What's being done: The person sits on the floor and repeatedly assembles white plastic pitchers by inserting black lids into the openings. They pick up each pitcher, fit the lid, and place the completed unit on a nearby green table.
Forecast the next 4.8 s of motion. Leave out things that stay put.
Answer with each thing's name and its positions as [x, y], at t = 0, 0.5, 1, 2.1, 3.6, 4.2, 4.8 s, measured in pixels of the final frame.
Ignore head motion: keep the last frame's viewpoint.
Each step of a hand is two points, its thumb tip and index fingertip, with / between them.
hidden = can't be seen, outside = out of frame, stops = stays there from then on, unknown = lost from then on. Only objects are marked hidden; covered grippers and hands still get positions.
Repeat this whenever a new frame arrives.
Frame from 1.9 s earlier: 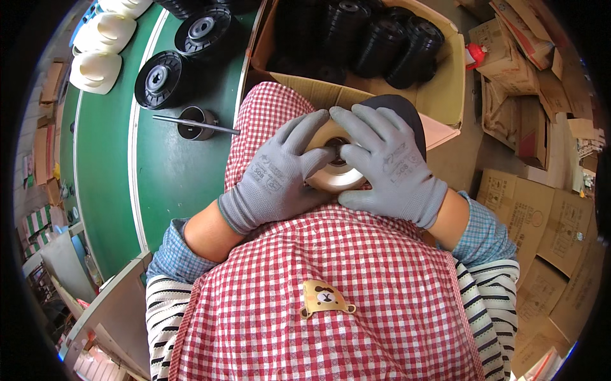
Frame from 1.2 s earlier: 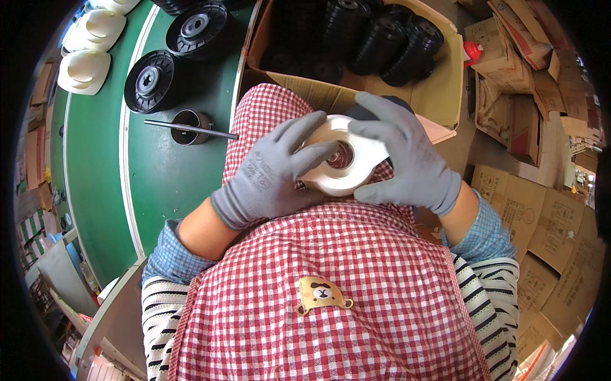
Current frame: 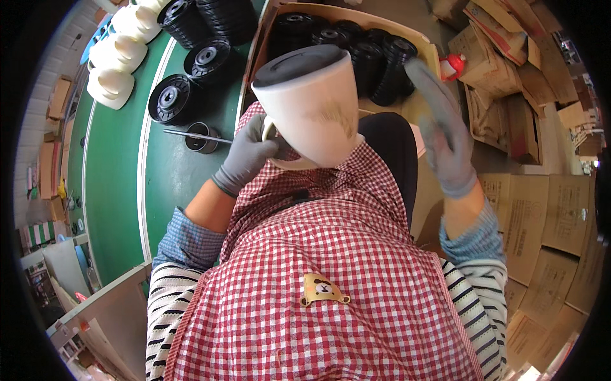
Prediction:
white plastic pitcher: [310, 110] [332, 150] [331, 136] [331, 157] [93, 116] stops
white plastic pitcher: hidden hidden hidden hidden [116, 289] [109, 305] [103, 136]
round black lid: [300, 65] [338, 135] [333, 140] [336, 142] hidden hidden hidden
left hand: [276, 149]/[284, 120] [330, 115]/[343, 112] [338, 122]/[353, 119] [307, 113]/[310, 113] [94, 167]/[82, 187] [112, 280]/[107, 286] [140, 161]/[141, 133]
right hand: [410, 125]/[413, 73] [363, 163]/[336, 99] [356, 157]/[326, 123] [333, 118]/[318, 114] [335, 106]/[328, 96] [339, 105]/[333, 97] [116, 106]/[131, 92]

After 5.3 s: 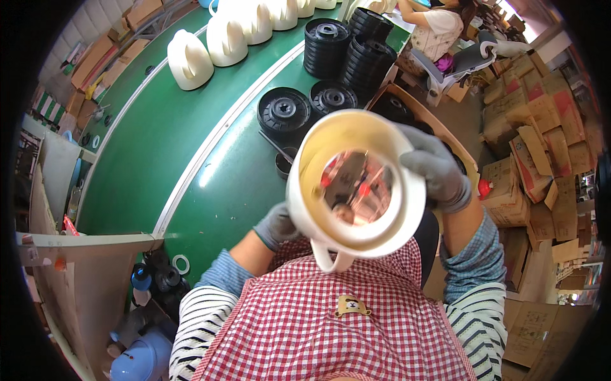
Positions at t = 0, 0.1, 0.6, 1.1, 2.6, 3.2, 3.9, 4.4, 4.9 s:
white plastic pitcher: [355, 186] [338, 206] [258, 213] [232, 211] [316, 205] [324, 202] [334, 204] [348, 204] [359, 184]
round black lid: [333, 98] [333, 98] [333, 98] [350, 102] [368, 196] [384, 194] [395, 206] [410, 207] [421, 178]
left hand: [317, 195]/[334, 180] [317, 189]/[337, 178] [250, 195]/[272, 186] [221, 198]/[241, 187] [285, 174]/[317, 177] [275, 165]/[316, 167] [285, 163]/[320, 172] [298, 158]/[334, 167] [263, 141]/[319, 149]
right hand: [407, 160]/[373, 130] [386, 174]/[350, 143] [316, 133]/[303, 112] [373, 88]/[371, 89] [373, 253]/[368, 160] [396, 237]/[384, 158] [396, 247]/[403, 166] [401, 245]/[432, 174] [419, 211]/[415, 149]

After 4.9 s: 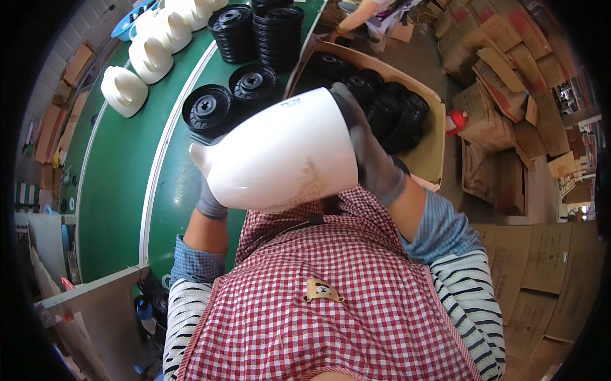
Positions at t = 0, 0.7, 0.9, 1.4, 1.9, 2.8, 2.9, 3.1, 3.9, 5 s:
white plastic pitcher: [282, 154] [295, 160] [305, 187] [334, 160] [348, 192] [346, 195] [346, 196] [353, 183] [351, 195] [348, 191]
round black lid: [347, 126] [361, 156] [368, 193] hidden hidden hidden hidden hidden hidden hidden
left hand: [193, 146]/[248, 133] [256, 163]/[263, 139] [248, 142]/[297, 152] [316, 137]/[306, 119] [330, 229]/[343, 187] [302, 217]/[293, 181] [302, 223]/[295, 190] [321, 178]/[309, 138] [344, 190]/[349, 158] [324, 174]/[330, 161]
right hand: [340, 162]/[323, 97] [370, 166]/[354, 111] [360, 249]/[376, 147] [414, 153]/[400, 125] [356, 214]/[355, 173] [368, 178]/[364, 161] [369, 177]/[365, 163] [385, 191]/[379, 177] [375, 163]/[367, 162] [386, 183]/[376, 162]

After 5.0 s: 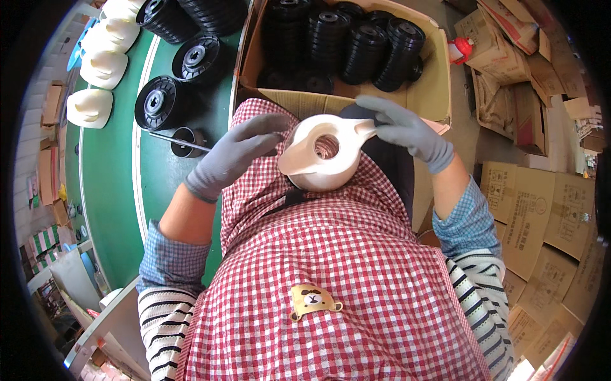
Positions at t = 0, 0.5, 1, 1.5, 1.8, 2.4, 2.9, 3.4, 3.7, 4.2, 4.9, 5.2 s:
white plastic pitcher: [323, 152] [316, 161] [334, 125] [324, 167] [314, 160] [315, 155] [333, 154] [105, 147] [88, 139] stops
white plastic pitcher: hidden hidden hidden hidden hidden hidden hidden [109, 300] [109, 300] [109, 300] [98, 285] [64, 223]
round black lid: hidden hidden [377, 86] [330, 144] [325, 147] [316, 144] [349, 146] hidden hidden hidden hidden hidden
left hand: [281, 142]/[292, 121] [308, 154]/[308, 113] [284, 178]/[290, 142] [333, 113]/[348, 100] [364, 116]/[352, 113] [347, 111]/[342, 109] [257, 144]/[269, 151] [104, 192]/[109, 181] [91, 150]/[88, 157] [89, 216]/[86, 233] [104, 271]/[102, 273] [86, 216]/[80, 211]
right hand: [369, 136]/[353, 109] [351, 134]/[337, 94] [388, 112]/[376, 80] [360, 167]/[325, 105] [299, 188]/[268, 156] [301, 177]/[275, 128] [353, 116]/[338, 90] [277, 85]/[265, 60] [325, 104]/[316, 88] [341, 93]/[339, 83] [345, 90]/[338, 78] [134, 106]/[129, 88]

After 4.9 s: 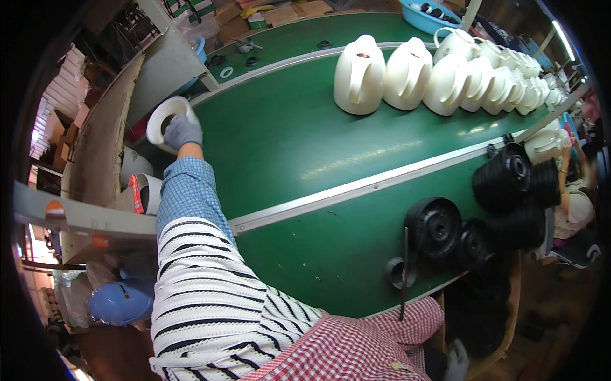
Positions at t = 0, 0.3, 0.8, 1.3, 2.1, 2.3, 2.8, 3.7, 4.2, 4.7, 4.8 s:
white plastic pitcher: [172, 124] [280, 101] [437, 330] [389, 335] [334, 278] [342, 273] [391, 305] [407, 353] [415, 364] [434, 366] [433, 367]
round black lid: [475, 244] [475, 244] [475, 244] [475, 244] [478, 236] [476, 295] outside outside outside [454, 380] outside
left hand: [191, 121]/[186, 115] [281, 119]/[285, 106] [370, 298]/[387, 291] [401, 308]/[419, 310] [337, 256]/[355, 254] [341, 252]/[360, 250] [375, 273]/[400, 275] [405, 287]/[418, 310] [418, 294]/[431, 323] [427, 313]/[438, 309] [427, 329]/[438, 307]
right hand: [453, 352]/[459, 340] [469, 275]/[478, 235] [473, 346]/[475, 311] [436, 352]/[439, 312] [498, 250]/[498, 245] [485, 318]/[487, 298] outside outside/[463, 378] outside/[468, 374] outside/[473, 369] outside/[475, 368]

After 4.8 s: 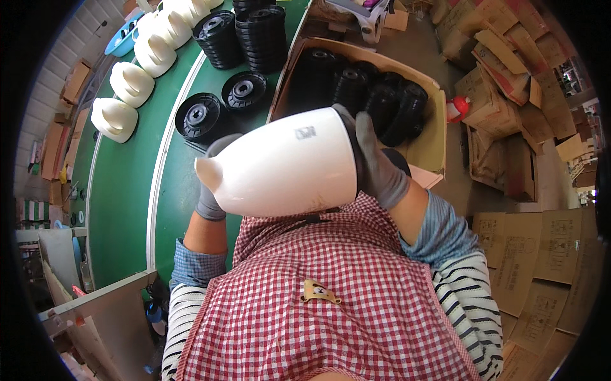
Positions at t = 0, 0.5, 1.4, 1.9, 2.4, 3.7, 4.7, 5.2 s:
white plastic pitcher: [282, 164] [281, 182] [298, 179] [312, 159] [345, 191] [337, 176] [338, 194] [325, 192]
round black lid: [353, 150] [344, 184] [364, 184] hidden hidden hidden [347, 169] [338, 170]
left hand: [230, 158]/[251, 140] [241, 148]/[276, 148] [250, 138]/[288, 148] [249, 128]/[272, 126] [329, 204]/[341, 166] [280, 161]/[310, 191] [352, 157]/[361, 152] [349, 162]/[360, 158]
right hand: [326, 178]/[329, 111] [347, 216]/[337, 141] [355, 231]/[356, 138] [388, 139]/[364, 108] [357, 176]/[354, 149] [371, 199]/[364, 173] [361, 193]/[335, 152] [349, 215]/[313, 182]

